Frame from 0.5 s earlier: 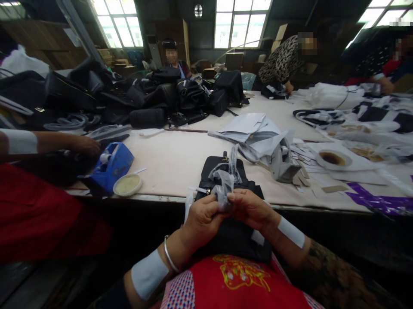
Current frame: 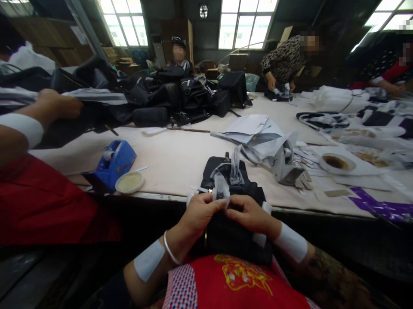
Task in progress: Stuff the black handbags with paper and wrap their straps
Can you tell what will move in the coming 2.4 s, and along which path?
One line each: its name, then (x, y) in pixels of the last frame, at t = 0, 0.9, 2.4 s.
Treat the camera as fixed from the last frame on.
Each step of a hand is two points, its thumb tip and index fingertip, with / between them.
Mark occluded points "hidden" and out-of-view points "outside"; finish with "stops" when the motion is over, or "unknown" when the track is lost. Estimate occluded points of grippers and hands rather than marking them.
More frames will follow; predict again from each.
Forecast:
plastic-wrapped handbag strap: (221, 189) (221, 197) (215, 203)
left hand: (228, 201)/(226, 203) (199, 206)/(197, 208) (213, 209)/(215, 211)
right hand: (225, 211)/(227, 213) (224, 201)/(232, 207) (210, 214)/(206, 216)

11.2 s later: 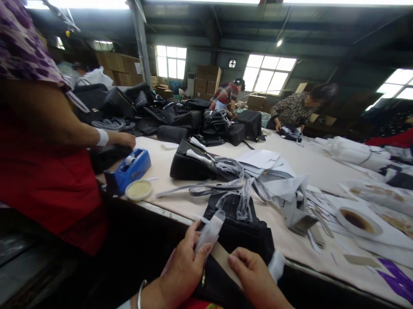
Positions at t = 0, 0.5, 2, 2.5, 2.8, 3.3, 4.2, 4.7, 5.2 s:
brown and white paper strip: (223, 260) (222, 257) (220, 276) (213, 277) (210, 280) (209, 274) (217, 267) (205, 244) (205, 241)
left hand: (207, 243)/(202, 222) (203, 247)/(199, 222) (201, 251)/(198, 224) (201, 252)/(197, 224) (201, 251)/(198, 222) (204, 250)/(197, 232) (206, 245)/(205, 248) (208, 249)/(202, 259) (207, 246)/(202, 257)
right hand: (228, 256)/(233, 270) (226, 257)/(232, 270) (206, 251)/(201, 250) (204, 245)/(198, 242) (207, 243)/(202, 235) (206, 237)/(200, 231) (209, 260)/(204, 249) (208, 248)/(205, 256) (207, 243)/(200, 247)

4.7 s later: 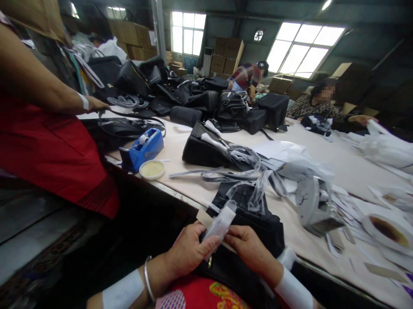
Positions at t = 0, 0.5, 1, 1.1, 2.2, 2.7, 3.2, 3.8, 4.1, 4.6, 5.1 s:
plastic-wrapped handbag strap: (220, 225) (220, 223) (218, 222) (219, 223) hidden hidden hidden (212, 227) (209, 228) (211, 229) (212, 228)
brown and white paper strip: (216, 230) (216, 228) (226, 238) (223, 238) (203, 218) (208, 231) (214, 237) (216, 241) stops
left hand: (219, 236)/(212, 244) (218, 233)/(212, 241) (218, 231)/(216, 235) (218, 232)/(216, 236) unknown
right hand: (220, 236)/(215, 242) (219, 231)/(211, 233) (262, 306)/(231, 240) (239, 263)/(226, 244) (198, 198)/(195, 204) (205, 207)/(197, 211) (205, 215)/(194, 211) (207, 217)/(205, 216) (205, 215)/(208, 217) (204, 217)/(206, 220) (214, 216)/(212, 215)

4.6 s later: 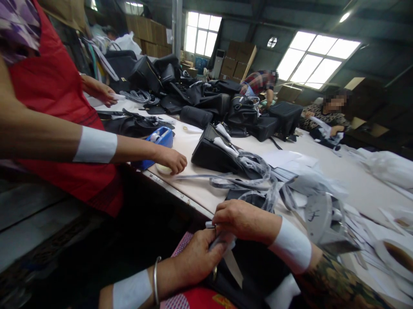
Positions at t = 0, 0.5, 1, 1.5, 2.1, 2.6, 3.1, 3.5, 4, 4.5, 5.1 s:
plastic-wrapped handbag strap: (223, 240) (223, 238) (230, 237) (227, 250) (226, 248) (231, 246) (223, 251) (225, 253) (223, 249) (229, 245) (233, 239)
brown and white paper strip: (230, 260) (230, 256) (223, 233) (227, 239) (224, 240) (225, 235) (223, 238) (227, 240) (222, 247) (225, 254) (228, 243)
left hand: (230, 238)/(235, 241) (227, 240)/(223, 249) (231, 249)/(227, 248) (233, 266)/(237, 252) (228, 243)/(231, 252) (231, 245)/(234, 254) (231, 249)/(230, 257) (231, 259)/(238, 261) (234, 250)/(225, 265) (237, 254)/(226, 263) (236, 247)/(227, 255)
right hand: (216, 226)/(217, 230) (228, 228)/(225, 225) (242, 254)/(234, 257) (227, 244)/(225, 252) (229, 252)/(226, 242) (233, 246)/(232, 227) (225, 235)/(228, 243) (228, 245)/(226, 249) (227, 245)/(230, 250) (230, 263)/(222, 248) (246, 259)/(238, 254)

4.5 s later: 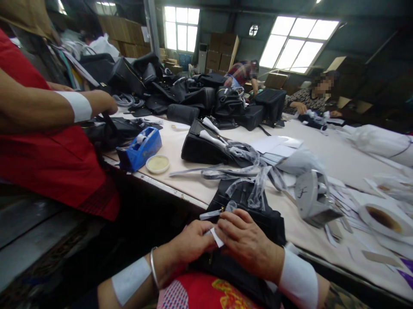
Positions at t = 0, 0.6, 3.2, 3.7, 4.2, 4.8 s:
plastic-wrapped handbag strap: (219, 228) (222, 222) hidden (227, 220) (225, 225) (225, 225)
brown and white paper strip: (216, 237) (218, 227) hidden (223, 226) (220, 230) (219, 231)
right hand: (222, 244)/(213, 232) (235, 237)/(228, 234) (346, 206)/(345, 210) (326, 226)/(327, 233) (227, 238)/(224, 250) (222, 232)/(227, 248)

